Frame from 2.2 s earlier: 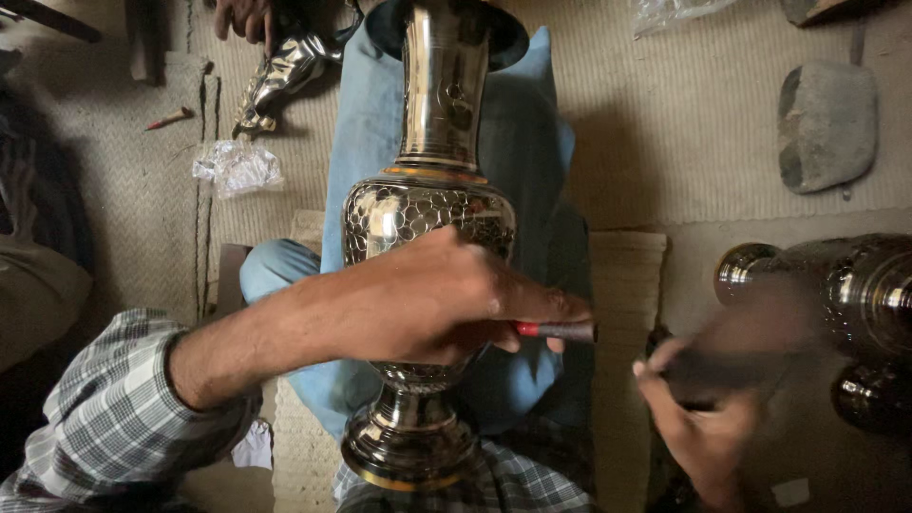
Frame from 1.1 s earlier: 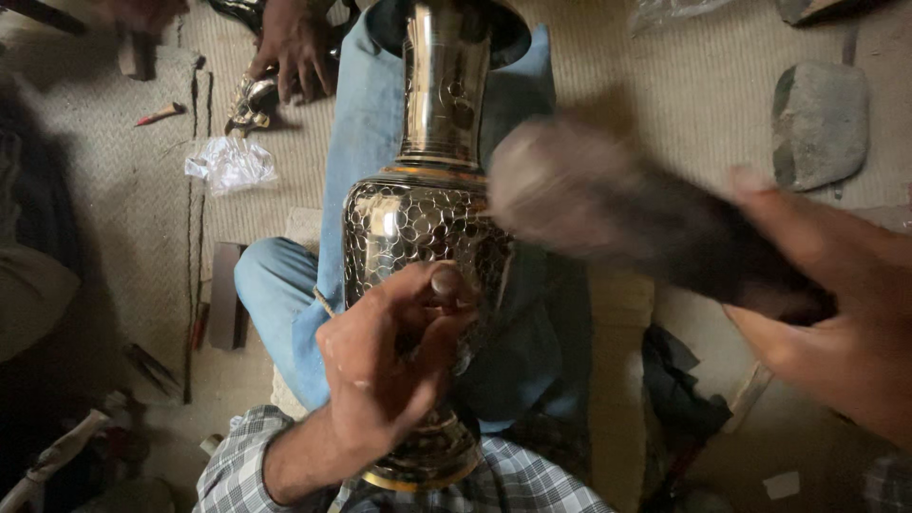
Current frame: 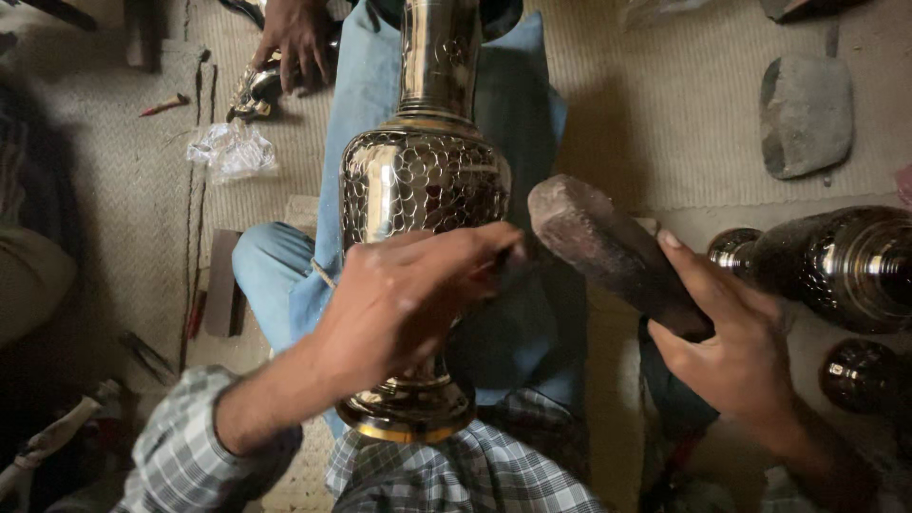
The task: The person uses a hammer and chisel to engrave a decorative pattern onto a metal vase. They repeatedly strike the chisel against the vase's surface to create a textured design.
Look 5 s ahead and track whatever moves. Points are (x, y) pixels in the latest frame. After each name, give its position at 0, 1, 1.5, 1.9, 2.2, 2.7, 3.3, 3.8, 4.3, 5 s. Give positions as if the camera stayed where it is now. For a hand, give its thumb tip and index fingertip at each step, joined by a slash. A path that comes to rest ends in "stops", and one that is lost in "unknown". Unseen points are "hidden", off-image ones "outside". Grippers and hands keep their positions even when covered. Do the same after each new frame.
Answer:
red-banded metal chisel: (499, 261) (454, 278) (398, 284) (388, 284) (439, 272) (433, 280) (485, 274) (540, 302) (540, 331) (527, 284)
dark wooden mallet stick: (620, 256) (652, 214) (570, 261) (581, 230) (594, 215) (653, 190) (607, 256) (643, 307) (738, 393) (775, 284)
left hand: (469, 288)/(503, 238) (445, 297)/(445, 252) (433, 296)/(406, 255) (435, 296)/(372, 261) (440, 289)/(429, 255) (449, 288)/(424, 257) (463, 308)/(497, 242) (478, 292)/(554, 289) (504, 349)/(576, 327) (445, 313)/(539, 254)
right hand: (661, 309)/(671, 237) (688, 316)/(718, 201) (704, 325)/(626, 226) (696, 310)/(669, 196) (697, 307)/(688, 184) (716, 286)/(703, 204) (692, 339)/(676, 239) (621, 361)/(665, 294) (628, 386)/(707, 375) (656, 344)/(677, 330)

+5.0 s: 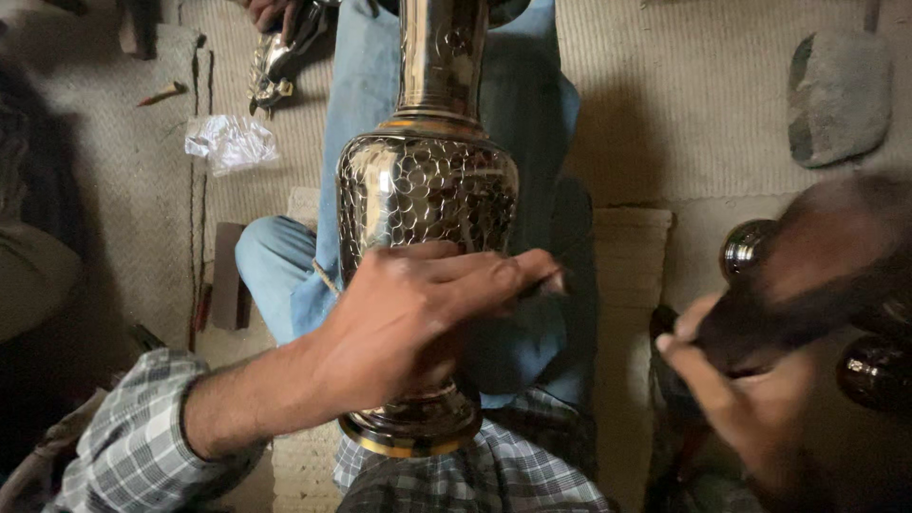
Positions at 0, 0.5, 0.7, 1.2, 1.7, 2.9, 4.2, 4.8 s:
red-banded metal chisel: (534, 288) (482, 279) (422, 235) (551, 309) (549, 327) (533, 350) (545, 280) (456, 274)
dark wooden mallet stick: (798, 285) (628, 262) (746, 301) (717, 321) (748, 423) (703, 467) (696, 301) (609, 260)
left hand: (449, 316)/(547, 257) (440, 322)/(475, 277) (440, 246)/(428, 174) (513, 322)/(559, 314) (510, 334)/(585, 326) (500, 361)/(566, 383) (455, 305)/(545, 252) (447, 297)/(463, 234)
right hand: (668, 344)/(691, 331) (669, 326)/(684, 237) (613, 334)/(670, 294) (579, 377)/(616, 359) (610, 391)/(669, 400) (580, 385)/(588, 390) (651, 351)/(676, 326) (707, 336)/(676, 235)

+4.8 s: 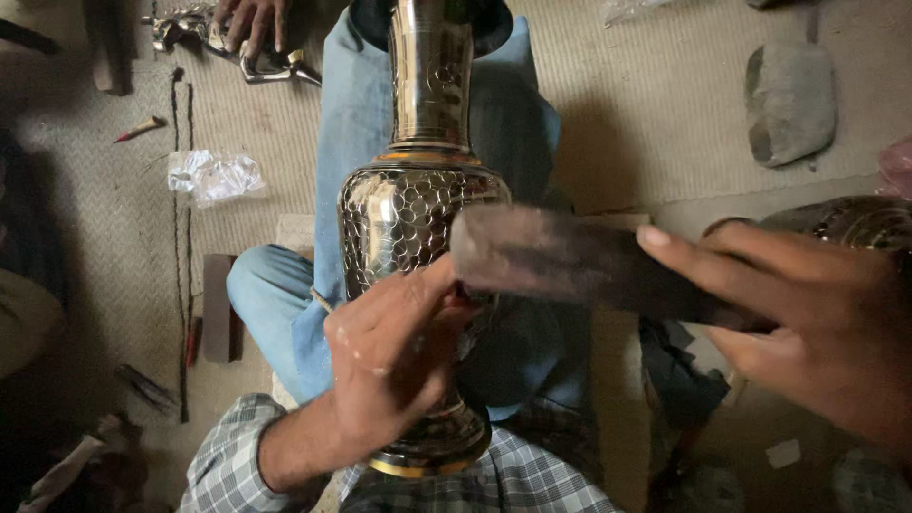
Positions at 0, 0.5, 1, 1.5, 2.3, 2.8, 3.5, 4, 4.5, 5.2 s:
red-banded metal chisel: (457, 294) (445, 278) (461, 263) (518, 291) (538, 351) (530, 369) (541, 328) (537, 308) (529, 280) (481, 273)
dark wooden mallet stick: (598, 268) (597, 239) (678, 244) (792, 372) (732, 433) (623, 400) (738, 403) (699, 331) (765, 239) (647, 245)
left hand: (449, 316)/(462, 255) (443, 301)/(437, 265) (459, 289)/(467, 229) (474, 309)/(555, 255) (509, 366)/(603, 361) (498, 375)/(569, 391) (508, 352)/(600, 326) (474, 302)/(573, 287) (478, 298)/(545, 249) (467, 290)/(484, 230)
right hand: (695, 334)/(659, 241) (695, 303)/(636, 194) (670, 326)/(725, 223) (689, 357)/(714, 363) (622, 391)/(672, 382) (605, 397)/(634, 388) (633, 375)/(667, 380) (634, 372)/(657, 352) (672, 320)/(705, 272) (718, 328)/(682, 205)

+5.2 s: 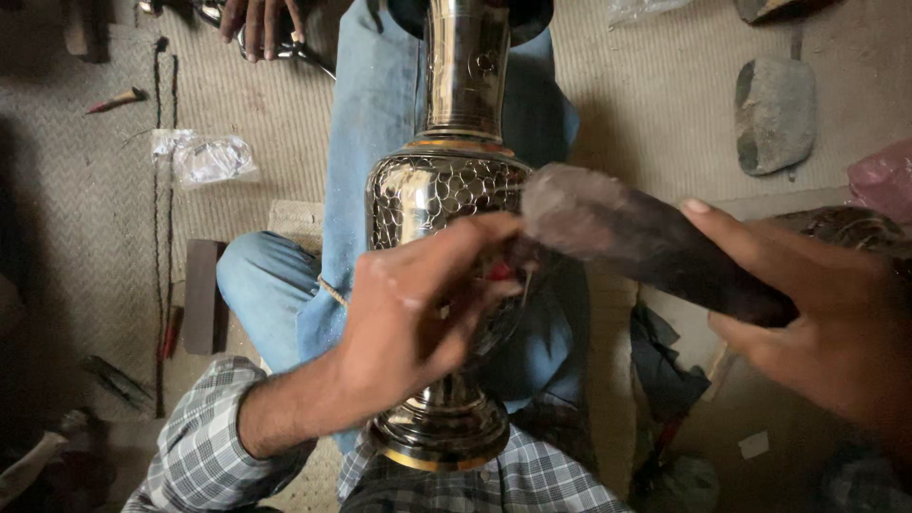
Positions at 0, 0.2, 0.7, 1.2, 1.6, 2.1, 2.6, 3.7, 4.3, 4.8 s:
red-banded metal chisel: (506, 266) (535, 276) (556, 309) (561, 335) (555, 370) (576, 317) (561, 321) (518, 289) hidden hidden
dark wooden mallet stick: (653, 245) (675, 251) (715, 327) (764, 382) (719, 450) (684, 413) (757, 413) (690, 315) (685, 349) (691, 383)
left hand: (488, 283)/(514, 223) (486, 290)/(558, 246) (526, 328)/(610, 299) (512, 339)/(615, 328) (524, 372)/(607, 393) (532, 324)/(584, 325) (512, 331)/(601, 306) (498, 322)/(548, 264) unknown
right hand: (716, 326)/(690, 207) (697, 340)/(708, 240) (652, 370)/(680, 350) (638, 380)/(662, 376) (640, 395)/(681, 403) (613, 378)/(669, 370) (682, 387)/(685, 377) (639, 356)/(666, 330) (603, 366)/(645, 347) (605, 357)/(625, 364)

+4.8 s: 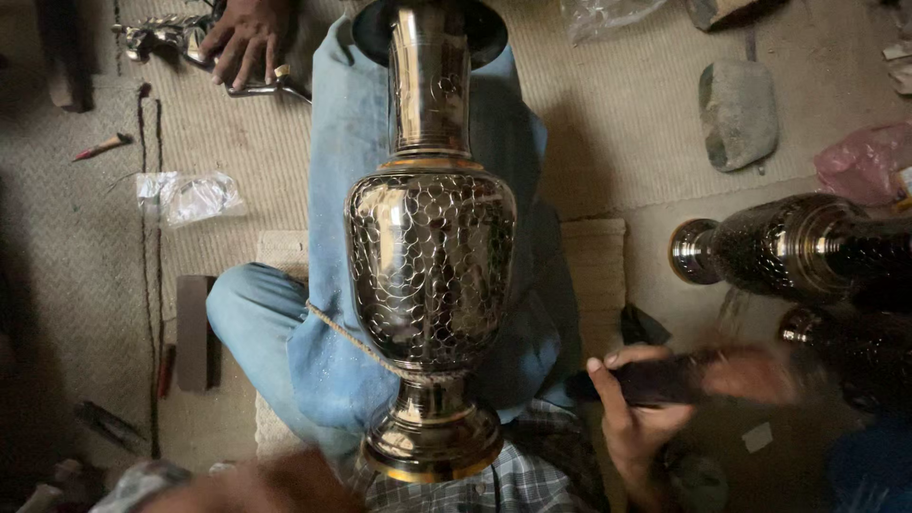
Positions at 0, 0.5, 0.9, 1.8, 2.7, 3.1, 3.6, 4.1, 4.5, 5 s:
red-banded metal chisel: hidden (423, 255) (516, 258) (551, 347) (549, 357) (551, 347) (555, 345) (552, 342) (551, 349) (546, 361)
dark wooden mallet stick: (684, 379) (671, 375) (682, 364) (708, 449) (686, 421) (671, 417) (704, 418) (642, 367) (674, 403) (655, 399)
left hand: outside (434, 286)/(444, 212) (495, 285)/(548, 212) (525, 365)/(606, 361) (513, 376)/(598, 377) (528, 364)/(609, 365) (531, 362)/(614, 356) (527, 357)/(611, 355) (526, 363)/(615, 365) (515, 374)/(601, 383)
right hand: (598, 360)/(618, 366) (582, 359)/(630, 329) (588, 380)/(640, 342) (623, 421)/(655, 408) (601, 396)/(686, 379) (591, 389)/(598, 397) (610, 385)/(627, 385) (600, 380)/(639, 364) (604, 386)/(623, 386) (604, 388)/(628, 391)

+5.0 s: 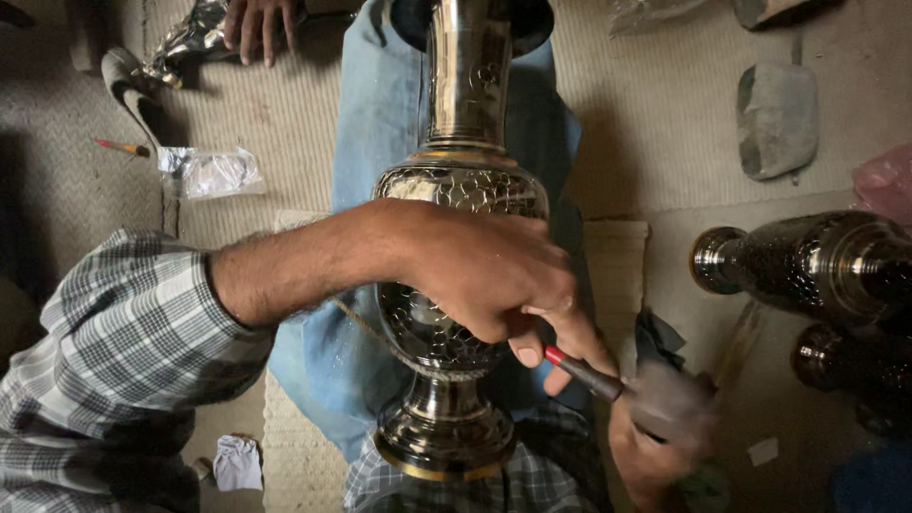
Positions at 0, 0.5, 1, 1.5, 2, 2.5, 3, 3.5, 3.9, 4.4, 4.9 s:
red-banded metal chisel: (564, 363) (566, 353) (566, 330) (560, 301) (561, 332) (564, 344) (563, 349) (367, 230) (365, 305) (390, 350) (390, 353)
dark wooden mallet stick: (667, 406) (698, 396) (770, 383) (701, 340) (715, 384) (768, 414) (791, 434) (742, 427) (707, 315) (668, 380) (636, 400)
left hand: (532, 373)/(620, 389) (542, 366)/(626, 376) (499, 322)/(614, 324) (536, 318)/(601, 276) (514, 330)/(621, 326) (530, 365)/(622, 353) (538, 366)/(623, 364) (386, 255)/(362, 197) (383, 319)/(347, 269) (408, 358)/(373, 316) (407, 364)/(376, 318)
right hand: (615, 391)/(640, 395) (641, 385)/(654, 384) (652, 380)/(694, 372) (648, 368)/(702, 337) (653, 384)/(672, 381) (642, 394)/(664, 397) (657, 388)/(678, 393) (605, 367)/(631, 361) (571, 369)/(604, 314) (561, 431)/(569, 401) (547, 464)/(544, 422)

